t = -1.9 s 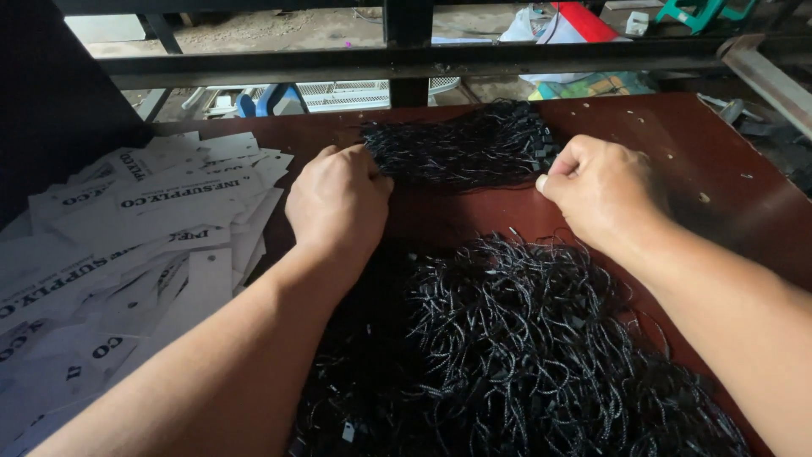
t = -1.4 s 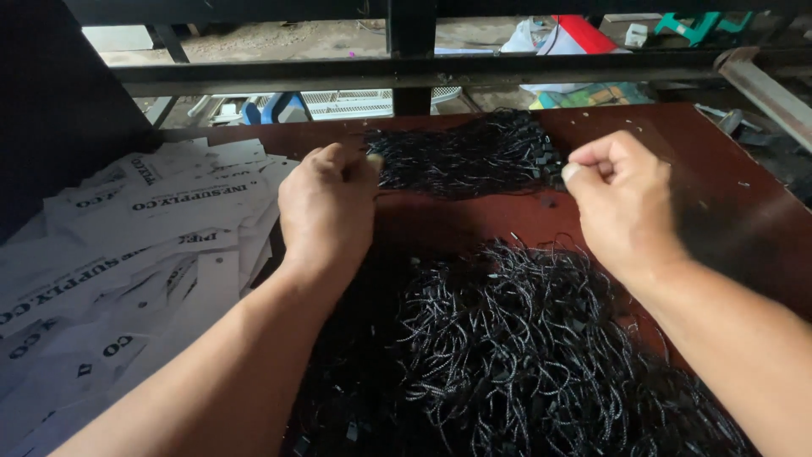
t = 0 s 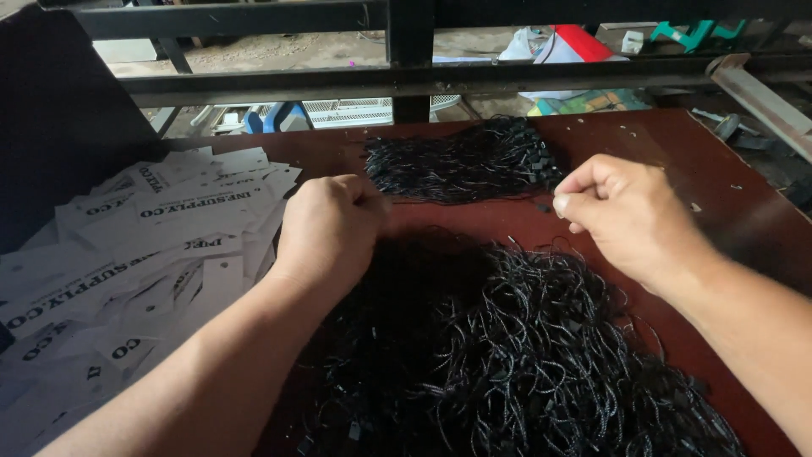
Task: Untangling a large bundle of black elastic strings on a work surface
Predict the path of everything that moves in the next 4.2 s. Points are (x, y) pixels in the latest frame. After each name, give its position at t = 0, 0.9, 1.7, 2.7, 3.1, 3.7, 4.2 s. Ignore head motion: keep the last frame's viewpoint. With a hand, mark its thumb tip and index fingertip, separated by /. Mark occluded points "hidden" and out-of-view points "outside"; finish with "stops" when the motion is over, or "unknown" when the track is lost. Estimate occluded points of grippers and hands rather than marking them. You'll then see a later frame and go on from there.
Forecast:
black elastic string: hidden hidden hidden (451, 231) (454, 220) (490, 199) (471, 214)
left hand: (380, 211)/(375, 229) (376, 195)/(382, 202) (383, 272)/(395, 261) (448, 217)/(444, 217) (437, 206)/(444, 211) (398, 203)/(402, 226) (378, 207)/(374, 219)
right hand: (562, 201)/(558, 206) (547, 191)/(553, 193) (561, 191)/(562, 197) (450, 241)/(458, 229) (481, 213)/(480, 240) (595, 189)/(579, 181) (559, 201)/(559, 209)

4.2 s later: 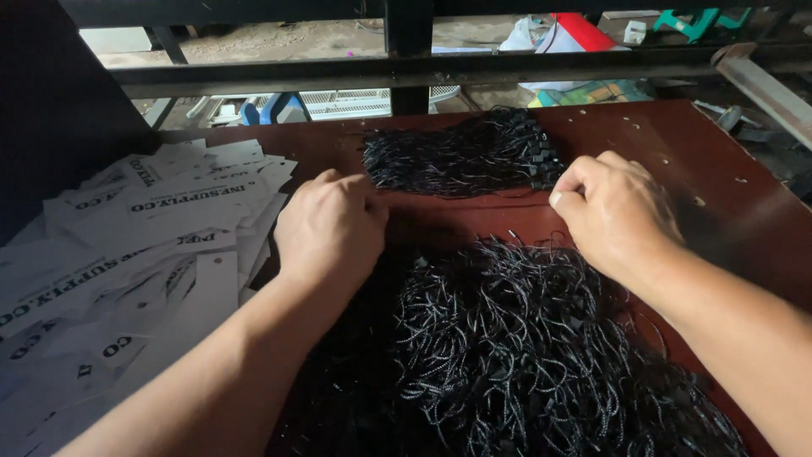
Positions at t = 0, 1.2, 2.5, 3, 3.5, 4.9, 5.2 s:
black elastic string: hidden hidden (451, 222) (491, 223) (482, 219) (518, 222) (531, 213)
left hand: (375, 201)/(371, 213) (359, 278)/(366, 272) (419, 237)/(424, 249) (399, 263)/(410, 253) (468, 239)/(432, 154) (466, 257)/(428, 263) (389, 258)/(377, 271)
right hand: (560, 194)/(559, 202) (572, 174)/(568, 185) (579, 167)/(576, 177) (585, 182)/(591, 173) (549, 203)/(546, 184) (609, 179)/(606, 174) (660, 169)/(663, 161)

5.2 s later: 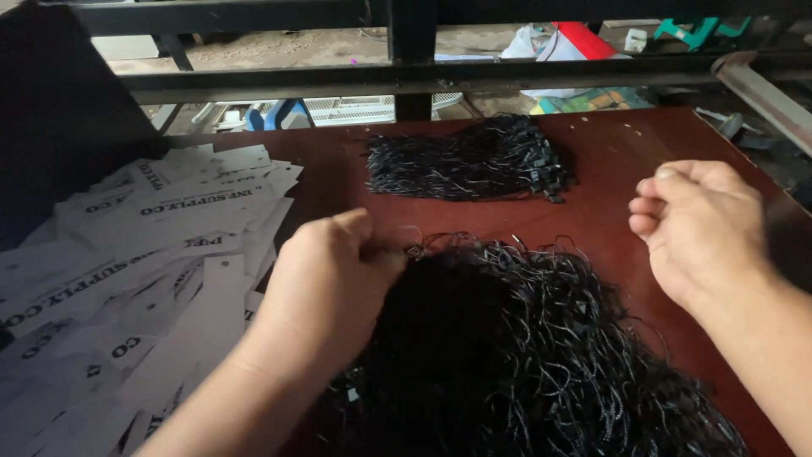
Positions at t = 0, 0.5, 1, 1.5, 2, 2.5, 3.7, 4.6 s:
black elastic string: (533, 218) (505, 237) (492, 226) (494, 193) (465, 220) (471, 199) hidden hidden
left hand: (392, 261)/(381, 274) (446, 255)/(455, 246) (395, 255)/(379, 235) (424, 175)/(424, 214) (366, 210)/(372, 223) (376, 195)/(377, 202) (388, 279)/(393, 267) (446, 252)/(469, 229)
right hand: (660, 176)/(663, 167) (572, 215)/(568, 216) (581, 207)/(577, 195) (593, 185)/(588, 183) (561, 210)/(556, 226) (558, 190)/(561, 197) (590, 175)/(584, 185) (488, 225)/(475, 217)

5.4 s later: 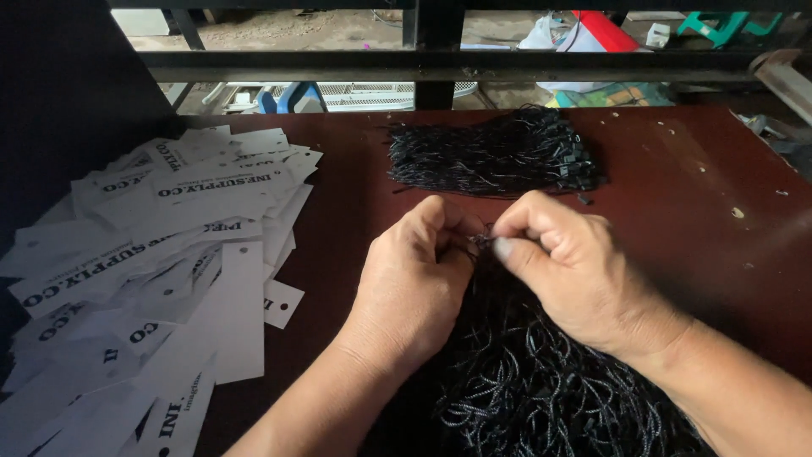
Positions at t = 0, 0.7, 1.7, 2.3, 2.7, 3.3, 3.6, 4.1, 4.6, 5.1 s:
black elastic string: (481, 242) (504, 234) (535, 239) (555, 236) (567, 234) (595, 220) (555, 237) (547, 249) (541, 229) (540, 233)
left hand: (459, 256)/(482, 242) (443, 258)/(479, 248) (508, 263)/(473, 294) (401, 265)/(396, 269) (516, 287)/(467, 272) (391, 287)/(418, 266) (552, 237)/(504, 156) (545, 263)/(534, 281) (547, 251)/(512, 286) (510, 270)/(477, 284)
right hand: (502, 245)/(501, 249) (542, 221)/(539, 212) (563, 203)/(565, 216) (619, 198)/(606, 192) (606, 202)/(605, 193) (679, 184)/(694, 172) (565, 214)/(552, 207) (557, 218)/(559, 202) (614, 181)/(619, 173) (645, 189)/(646, 184)

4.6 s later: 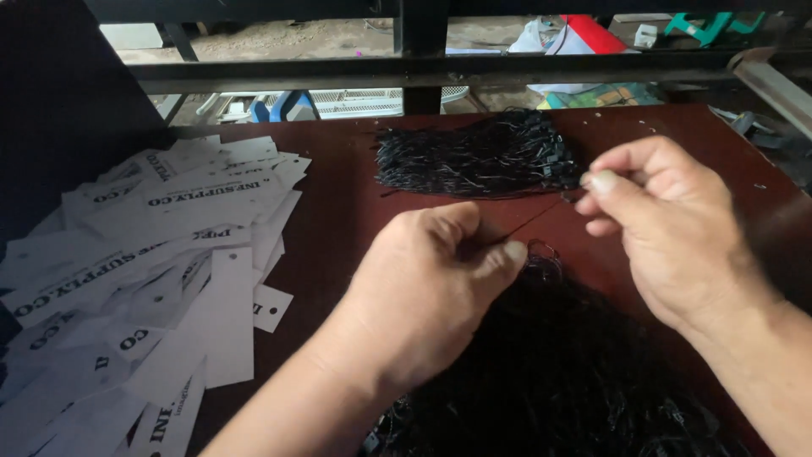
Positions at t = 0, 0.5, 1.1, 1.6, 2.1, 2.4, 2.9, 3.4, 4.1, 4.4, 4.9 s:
black elastic string: (520, 227) (521, 231) (513, 217) (549, 191) (475, 211) (452, 218) (468, 197) (476, 195) hidden hidden hidden
left hand: (523, 248)/(490, 283) (488, 268)/(456, 282) (385, 229)/(389, 224) (517, 219)/(508, 238) (374, 215)/(379, 212) (346, 218)/(364, 212) (367, 205)/(378, 207) (380, 191)/(383, 198) (412, 252)/(390, 260) (386, 273)/(356, 273) (448, 214)/(440, 225)
right hand: (591, 180)/(595, 171) (624, 187)/(624, 181) (640, 183)/(645, 177) (622, 124)/(637, 108) (580, 214)/(577, 216) (551, 223)/(546, 229) (566, 192)/(558, 203) (573, 188)/(570, 190) (592, 183)/(588, 186) (593, 178)/(597, 175) (469, 226)/(458, 206)

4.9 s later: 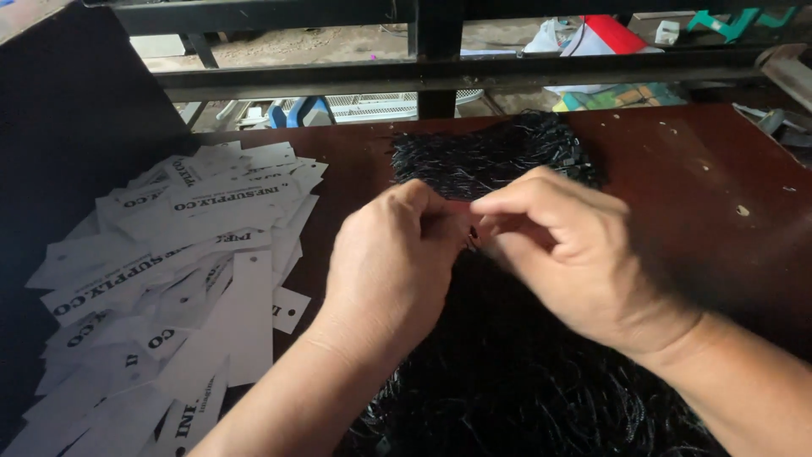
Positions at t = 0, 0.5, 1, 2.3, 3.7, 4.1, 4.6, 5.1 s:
black elastic string: (471, 231) (477, 231) (499, 200) (488, 199) hidden hidden hidden hidden
black elastic string: hidden hidden hidden hidden (418, 256) (449, 226) (490, 246) (504, 225)
left hand: (464, 218)/(456, 228) (472, 194)/(466, 200) (420, 203)/(416, 231) (404, 192)/(391, 198) (404, 262)/(384, 266) (450, 230)/(454, 231) (493, 237)/(473, 227) (447, 257)/(435, 282)
right hand: (485, 230)/(474, 210) (483, 234)/(485, 233) (597, 189)/(595, 200) (572, 186)/(579, 195) (603, 183)/(599, 189) (543, 208)/(537, 202) (487, 263)/(480, 248) (571, 194)/(567, 195)

